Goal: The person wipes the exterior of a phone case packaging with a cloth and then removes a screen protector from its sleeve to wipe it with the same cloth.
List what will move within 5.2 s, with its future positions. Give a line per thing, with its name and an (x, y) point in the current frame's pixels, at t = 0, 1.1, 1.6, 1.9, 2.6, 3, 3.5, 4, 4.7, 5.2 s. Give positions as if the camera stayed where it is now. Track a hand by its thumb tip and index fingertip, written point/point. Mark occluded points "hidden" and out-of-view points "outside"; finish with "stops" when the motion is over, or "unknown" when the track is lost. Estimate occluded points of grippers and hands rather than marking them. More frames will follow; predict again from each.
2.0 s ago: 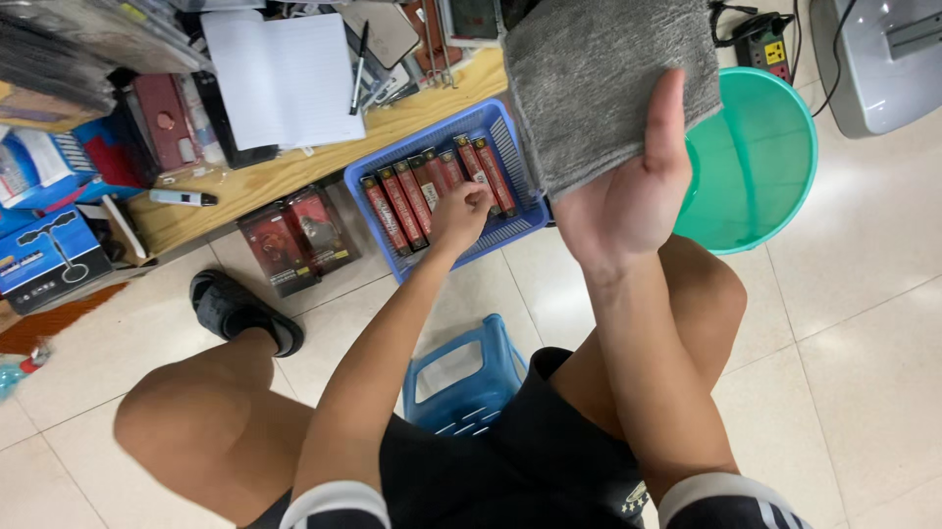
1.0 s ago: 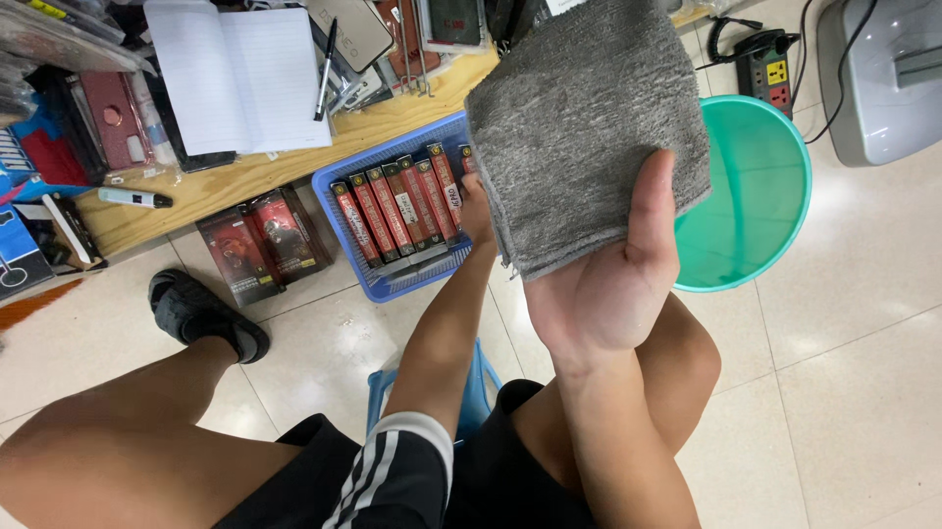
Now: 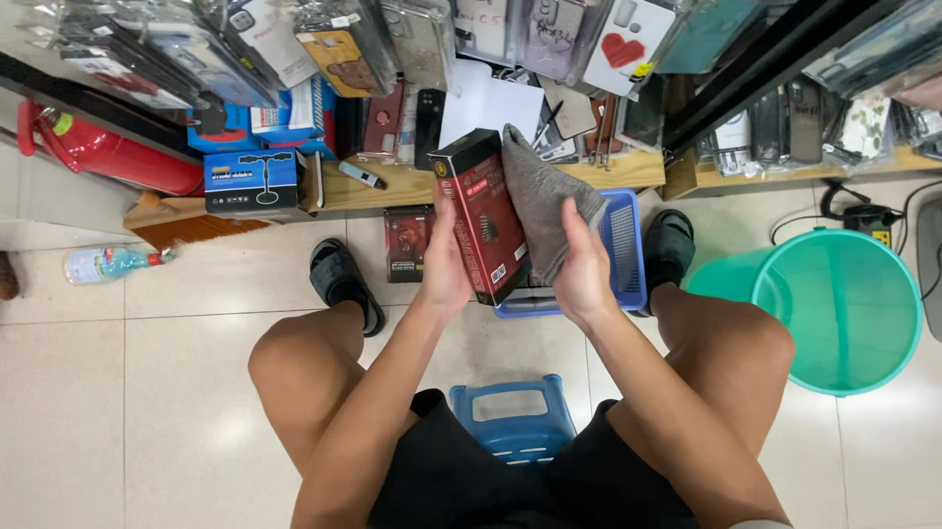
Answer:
gray cloth: (548, 203) (546, 234) (525, 219) (453, 258) (546, 195) (508, 258) (495, 198) (548, 182) (545, 190) (562, 178)
red screen protector box with gorilla print: (483, 216) (463, 185) (398, 201) (444, 220) (496, 286) (432, 218) (496, 275) (464, 221) (489, 252) (485, 257)
left hand: (458, 199)/(443, 167) (407, 155)/(382, 121) (313, 163)/(360, 133) (386, 164)/(430, 152) (492, 203)/(527, 199) (365, 161)/(417, 164) (472, 181)/(494, 177) (434, 167)/(426, 152) (475, 189)/(474, 175) (482, 195)/(484, 183)
right hand: (573, 201)/(552, 192) (510, 239)/(520, 205) (550, 223)/(538, 207) (463, 320)/(434, 263) (574, 171)/(539, 175) (536, 257)/(508, 229) (501, 232)/(496, 175) (607, 184)/(553, 158) (522, 218)/(510, 216) (622, 172)/(559, 150)

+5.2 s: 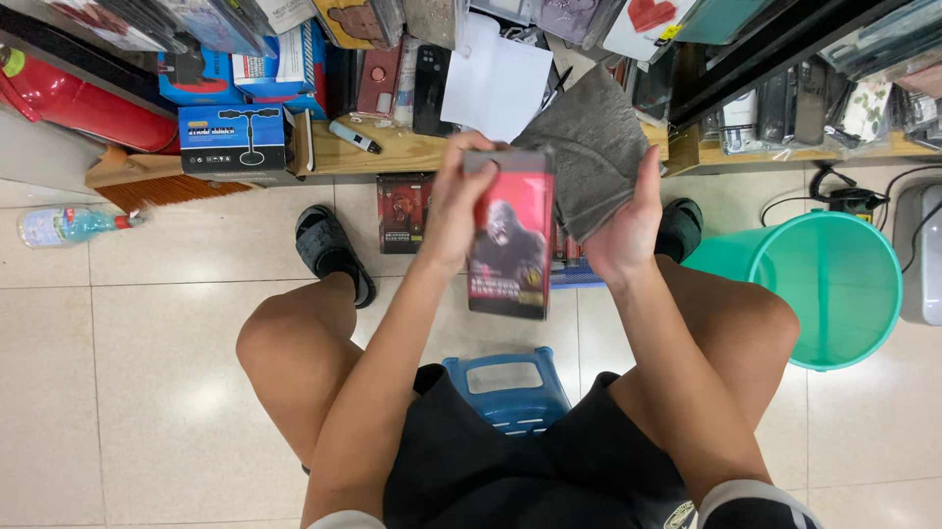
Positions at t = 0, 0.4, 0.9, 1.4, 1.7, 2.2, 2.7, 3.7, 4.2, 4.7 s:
gray cloth: (592, 150) (560, 209) (503, 224) (541, 195) (565, 162) (574, 163) (558, 206) (608, 155) (582, 186) (623, 199)
red screen protector box with gorilla print: (509, 232) (469, 170) (458, 173) (508, 214) (528, 244) (481, 191) (479, 166) (543, 256) (520, 251) (500, 228)
left hand: (511, 165)/(512, 152) (399, 120)/(398, 114) (428, 120)/(425, 108) (515, 157)/(524, 128) (535, 181)/(548, 156) (431, 134)/(439, 100) (439, 121)/(414, 100) (557, 215)/(549, 170) (531, 203)/(503, 153) (506, 167)/(497, 139)
right hand: (659, 146)/(589, 119) (503, 230)/(527, 169) (480, 260)/(490, 197) (516, 221)/(519, 184) (560, 185)/(553, 145) (636, 155)/(573, 135) (515, 218)/(529, 181) (638, 140)/(625, 139) (600, 177)/(594, 180) (667, 170)/(657, 181)

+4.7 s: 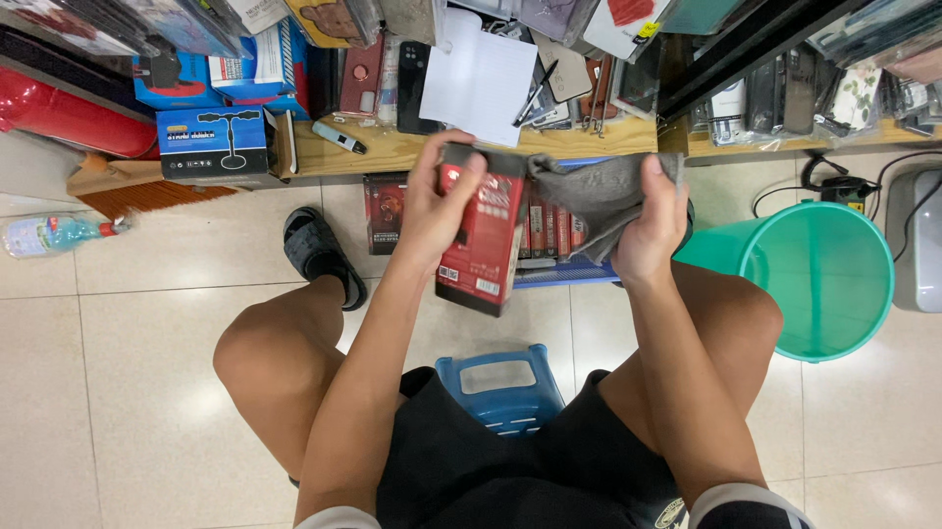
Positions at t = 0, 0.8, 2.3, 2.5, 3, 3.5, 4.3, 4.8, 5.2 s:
gray cloth: (606, 195) (494, 205) (793, 281) (756, 281) hidden hidden hidden hidden hidden
red screen protector box with gorilla print: (481, 229) (438, 169) (476, 199) (484, 196) (511, 204) (497, 203) (493, 196) (499, 188) (494, 182)
left hand: (485, 167)/(476, 138) (383, 133)/(385, 168) (484, 188)/(452, 169) (499, 193)/(465, 171) (527, 212)/(494, 193) (508, 248)/(506, 153) (503, 220)/(494, 150) (501, 222)/(496, 165) (499, 216)/(492, 145)
right hand: (650, 166)/(640, 176) (486, 236)/(491, 178) (834, 272)/(836, 274) (841, 241)/(820, 228) (525, 193)/(519, 158) (523, 197)/(518, 152) (513, 202)/(523, 161) (556, 173)/(529, 168) (528, 169)/(521, 152)

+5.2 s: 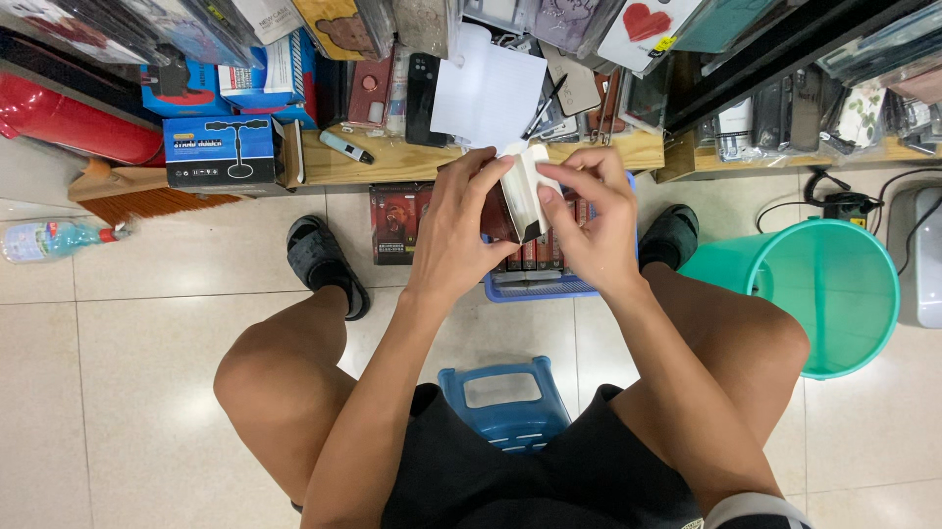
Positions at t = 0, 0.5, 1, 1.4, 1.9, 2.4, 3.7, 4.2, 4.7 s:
red screen protector box with gorilla print: (512, 198) (503, 196) (497, 191) (487, 212) (521, 172) (514, 153) (466, 170) (493, 168) (539, 269)
stack of white sleeves: hidden hidden hidden hidden hidden hidden (596, 128) (631, 120) (681, 130)
left hand: (515, 232)/(512, 161) (521, 228)/(491, 142) (539, 247)/(481, 141) (515, 248)/(514, 171) (560, 226)/(489, 131) (534, 215)/(505, 167) (405, 144)/(454, 148) (459, 168)/(473, 179) (526, 263)/(512, 268)
right hand: (547, 186)/(541, 169) (525, 216)/(523, 183) (519, 228)/(524, 188) (519, 219)/(529, 165) (579, 169)/(586, 131) (586, 165)/(566, 150) (644, 142)/(647, 127) (686, 143)/(689, 125) (752, 148)/(752, 129)

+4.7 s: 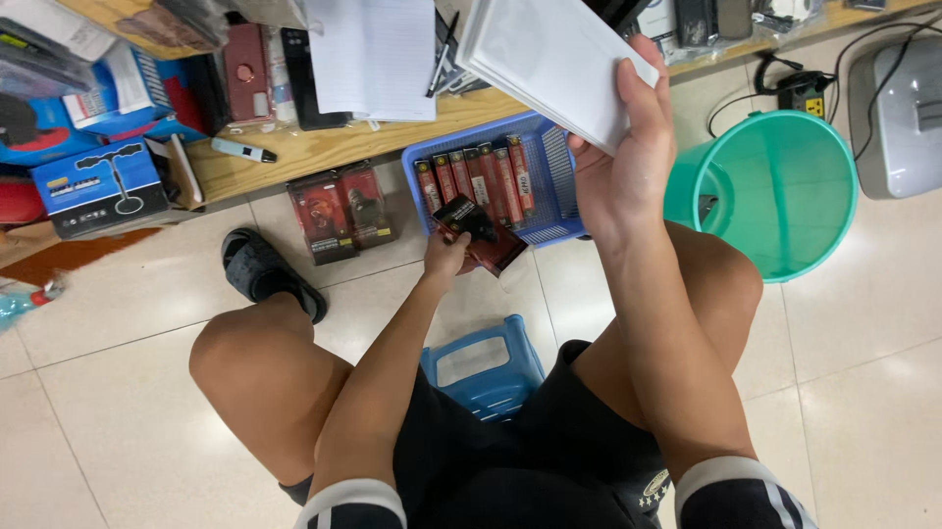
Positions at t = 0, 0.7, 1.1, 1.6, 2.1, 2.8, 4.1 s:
red screen protector box with gorilla print: (480, 235) (544, 189) (538, 181) stops
stack of white sleeves: (552, 62) (565, 69) (544, 69) (463, 137) (413, 139) (345, 141) (342, 203)
left hand: (468, 231)/(456, 239) (538, 196)/(523, 176) (543, 201)/(533, 186) (345, 160)/(406, 131) (392, 198)/(368, 168) (348, 192)/(348, 187) (374, 178)/(318, 153)
right hand: (626, 67)/(632, 42) (640, 80)/(646, 58) (613, 78)/(623, 57) (496, 105)/(519, 80) (419, 176)/(427, 158) (392, 170)/(406, 141) (376, 228)/(367, 197)

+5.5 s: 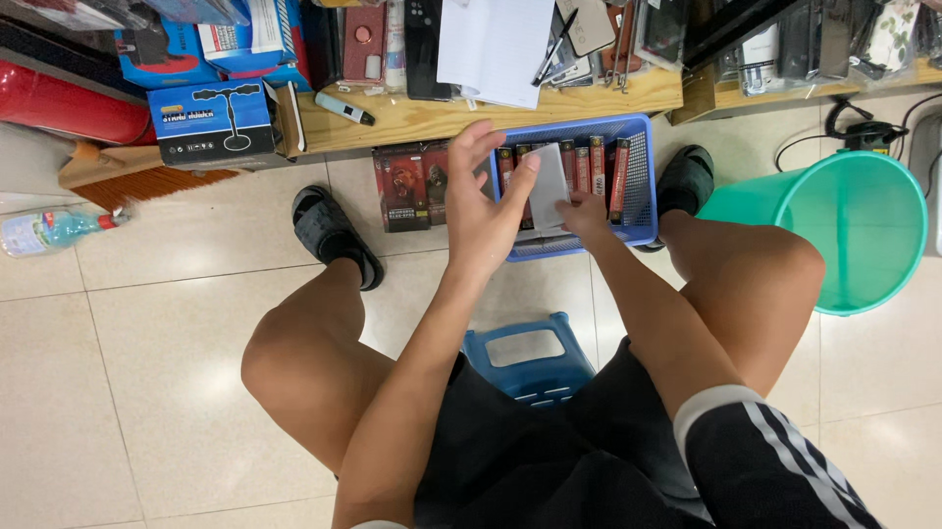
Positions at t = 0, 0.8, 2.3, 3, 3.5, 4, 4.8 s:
stack of white sleeves: (545, 187) (515, 189) hidden hidden hidden hidden hidden
single white sleeve: hidden hidden (510, 168) (545, 189) (562, 203) (550, 196) (533, 161)
black glass screen protector: hidden hidden hidden (562, 125) (608, 122) (742, 76) (590, 156)
left hand: (534, 163)/(487, 126) (535, 184)/(505, 148) (547, 146)/(485, 119) (584, 207)/(517, 129) (599, 230)/(557, 144) (592, 210)/(533, 128) (552, 159)/(553, 134)
right hand: (557, 201)/(559, 199) (533, 214)/(536, 215) (516, 236)/(535, 231) (617, 138)/(594, 159) (621, 131)/(602, 112) (821, 72)/(735, 14) (644, 110)/(564, 123)

